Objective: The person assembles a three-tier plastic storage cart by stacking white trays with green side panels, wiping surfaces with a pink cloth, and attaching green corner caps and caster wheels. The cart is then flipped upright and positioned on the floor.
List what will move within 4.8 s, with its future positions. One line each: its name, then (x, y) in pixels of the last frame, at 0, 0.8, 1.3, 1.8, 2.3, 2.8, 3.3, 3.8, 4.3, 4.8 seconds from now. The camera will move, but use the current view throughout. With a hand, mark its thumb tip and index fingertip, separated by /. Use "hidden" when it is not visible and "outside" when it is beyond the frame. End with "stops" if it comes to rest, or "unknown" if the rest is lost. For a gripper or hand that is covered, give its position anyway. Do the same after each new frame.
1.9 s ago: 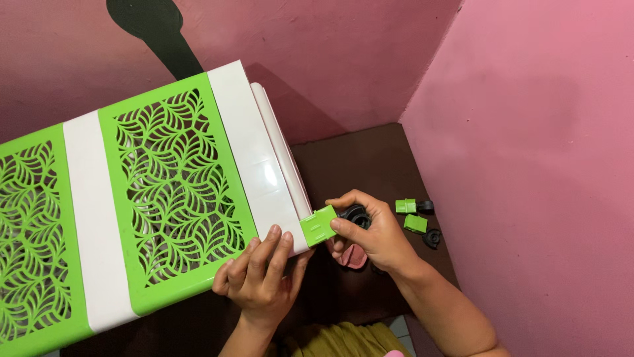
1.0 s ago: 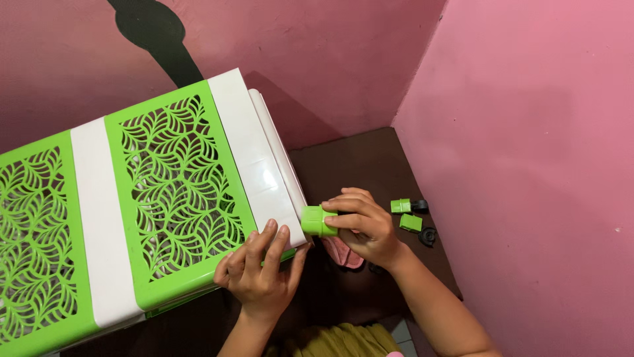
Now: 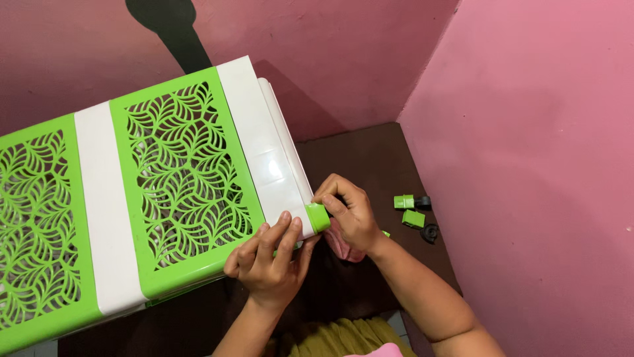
green and white three-tier plastic cart: (147, 203) (145, 217) (92, 230) (117, 207) (128, 190) (125, 186) (128, 197) (148, 187) stops
black caster wheel with green mount: (385, 236) (372, 208) (306, 171) (290, 82) (276, 71) (270, 76) (270, 83) (271, 63) stops
black caster wheel with green mount: (411, 202) hidden hidden hidden hidden hidden hidden (395, 201) (368, 196) (336, 226)
left hand: (310, 234)/(295, 219) (321, 237)/(302, 216) (300, 177)/(290, 145) (263, 106)/(233, 69) (262, 104)/(232, 64) (263, 102)/(233, 60) (261, 103)/(232, 63) (323, 200)/(304, 154) (342, 263)/(341, 257) (319, 233)/(307, 229)
right hand: (325, 194)/(318, 202) (374, 206)/(373, 189) (320, 174)/(318, 144) (286, 92)/(284, 70) (272, 80)/(269, 59) (261, 80)/(260, 60) (256, 81)/(255, 56) (388, 201)/(397, 182) (361, 200)/(362, 185) (332, 235)/(337, 216)

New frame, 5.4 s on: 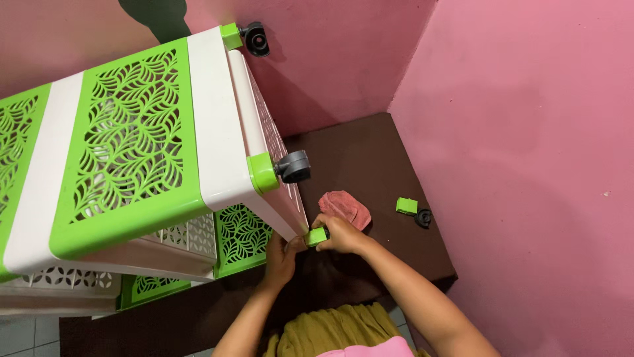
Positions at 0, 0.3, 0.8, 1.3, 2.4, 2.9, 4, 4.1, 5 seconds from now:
green and white three-tier plastic cart: (134, 178) (142, 183) (144, 192) (146, 194) (149, 195) (151, 195) (151, 209) (150, 208) (118, 250)
black caster wheel with green mount: (318, 236) (321, 247) (321, 256) (330, 258) (320, 257) (325, 259) (295, 226) stops
black caster wheel with green mount: (414, 211) (414, 211) (414, 211) (414, 211) (414, 211) (414, 211) (416, 213) (417, 209) (334, 224)
left hand: (296, 236)/(295, 226) (290, 244)/(286, 228) (284, 247)/(281, 227) (285, 251)/(280, 228) (287, 252)/(283, 229) (291, 253)/(290, 232) (295, 255)/(291, 238) (296, 253)/(293, 239) (288, 243)/(294, 233)
right hand: (319, 250)/(315, 229) (317, 257)/(314, 235) (315, 265)/(312, 241) (325, 264)/(321, 243) (322, 249)/(320, 247) (327, 251)/(326, 250) (383, 210)/(384, 187) (388, 207)/(386, 189) (314, 200)/(310, 198)

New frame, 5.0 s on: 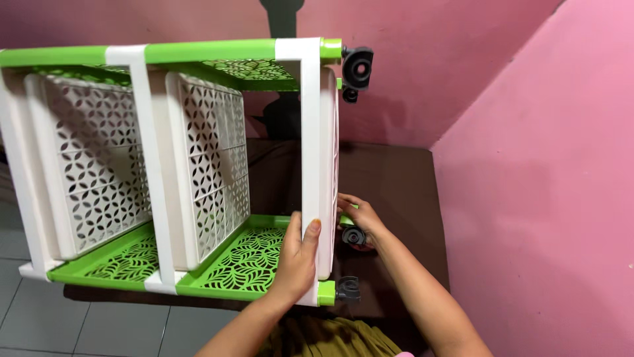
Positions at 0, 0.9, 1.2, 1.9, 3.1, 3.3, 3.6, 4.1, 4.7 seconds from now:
green and white three-tier plastic cart: (173, 174) (194, 147) (201, 128) (210, 123) (201, 124) (197, 125) (200, 133) (198, 136) (188, 138)
black caster wheel with green mount: (350, 227) (350, 207) (344, 225) (334, 241) (326, 231) (327, 232) (330, 233) (335, 235) hidden
pink cloth: (368, 241) (368, 241) (368, 241) (368, 241) (368, 241) (368, 241) (368, 241) (357, 207) (286, 211)
left hand: (316, 221)/(321, 215) (335, 174)/(319, 161) (327, 213)/(314, 187) (326, 218)/(284, 205) (330, 219)/(291, 207) (328, 217)/(291, 207) (330, 220)/(300, 212) (320, 238)/(297, 212) (292, 233)/(279, 224)
right hand: (339, 198)/(334, 195) (352, 204)/(352, 194) (344, 230)/(339, 223) (331, 246)/(329, 240) (322, 249)/(325, 227) (322, 250)/(326, 231) (321, 248)/(324, 228) (361, 224)/(375, 198) (298, 231)/(295, 221)

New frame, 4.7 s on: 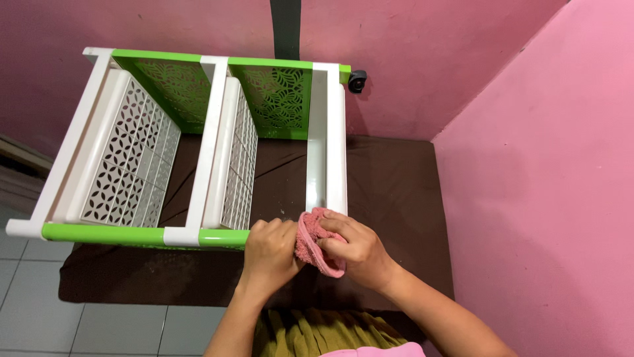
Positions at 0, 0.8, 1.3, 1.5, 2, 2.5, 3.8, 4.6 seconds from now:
green and white three-tier plastic cart: (203, 151) (188, 158) (182, 165) (186, 165) (189, 166) (195, 162) (183, 160) (183, 159)
pink cloth: (319, 242) (308, 277) (306, 262) (316, 265) (324, 274) (321, 267) (344, 225) (337, 180)
left hand: (309, 246)/(298, 238) (300, 250)/(302, 223) (307, 248)/(308, 225) (309, 246)/(308, 225) (312, 240)/(305, 230) (317, 244)/(311, 230) (318, 259)/(304, 238) (319, 257)/(289, 242)
right hand: (318, 247)/(316, 238) (351, 247)/(355, 249) (320, 241)/(319, 239) (319, 247)/(319, 248) (334, 245)/(333, 236) (334, 247)/(334, 235) (303, 222)/(306, 182) (319, 191)/(317, 152)

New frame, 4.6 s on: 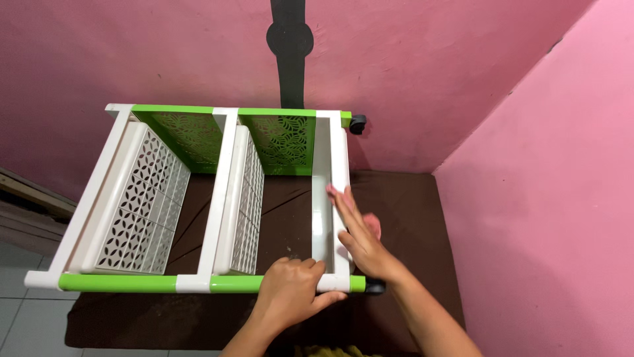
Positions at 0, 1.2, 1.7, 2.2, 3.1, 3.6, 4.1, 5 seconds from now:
green and white three-tier plastic cart: (213, 198) (229, 199) (204, 186) (219, 165) (228, 183) (296, 168) (365, 153) (425, 158)
pink cloth: (367, 224) (384, 265) (384, 265) (384, 265) (412, 277) (413, 286) (411, 284) (480, 283)
left hand: (343, 297)/(313, 280) (252, 278)/(219, 271) (242, 305)/(202, 290) (218, 311)/(192, 285) (234, 315)/(213, 298) (254, 295)/(231, 275) (282, 246)/(274, 228) (311, 242)/(302, 221)
right hand: (341, 228)/(340, 191) (309, 93)/(306, 84) (388, 139)/(379, 127) (372, 190)/(374, 190) (392, 254)/(401, 234) (404, 235)/(403, 231) (429, 260)/(440, 243) (480, 259)/(488, 261)

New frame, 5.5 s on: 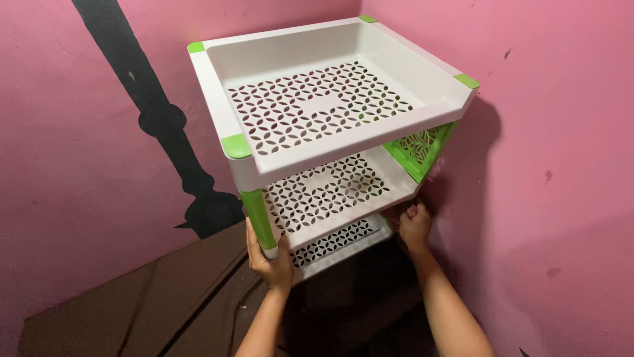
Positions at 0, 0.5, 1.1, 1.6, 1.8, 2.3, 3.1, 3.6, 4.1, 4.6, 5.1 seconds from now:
green and white three-tier plastic cart: (327, 149) (331, 154) (318, 155) (321, 140) (321, 140) (307, 145) (298, 154) (305, 153) (311, 157) (310, 160) (313, 153)
pink cloth: (409, 211) (407, 190) (363, 143) (211, 270) (195, 285) stops
left hand: (281, 237)/(249, 221) (282, 237)/(225, 214) (254, 205)/(220, 186) (159, 226)/(139, 190) (215, 208)/(201, 173) (225, 209)/(223, 186) (294, 211)/(285, 188) (293, 253)/(276, 232) (249, 262)/(207, 259) (243, 263)/(213, 255) (243, 264)/(220, 249)
right hand: (403, 210)/(414, 196) (417, 195)/(435, 190) (354, 133)/(350, 140) (220, 297)/(192, 265) (266, 200)/(257, 170) (256, 211)/(241, 182) (347, 173)/(375, 144) (332, 231)/(339, 207) (379, 203)/(402, 192) (374, 205)/(398, 198) (231, 273)/(229, 259)

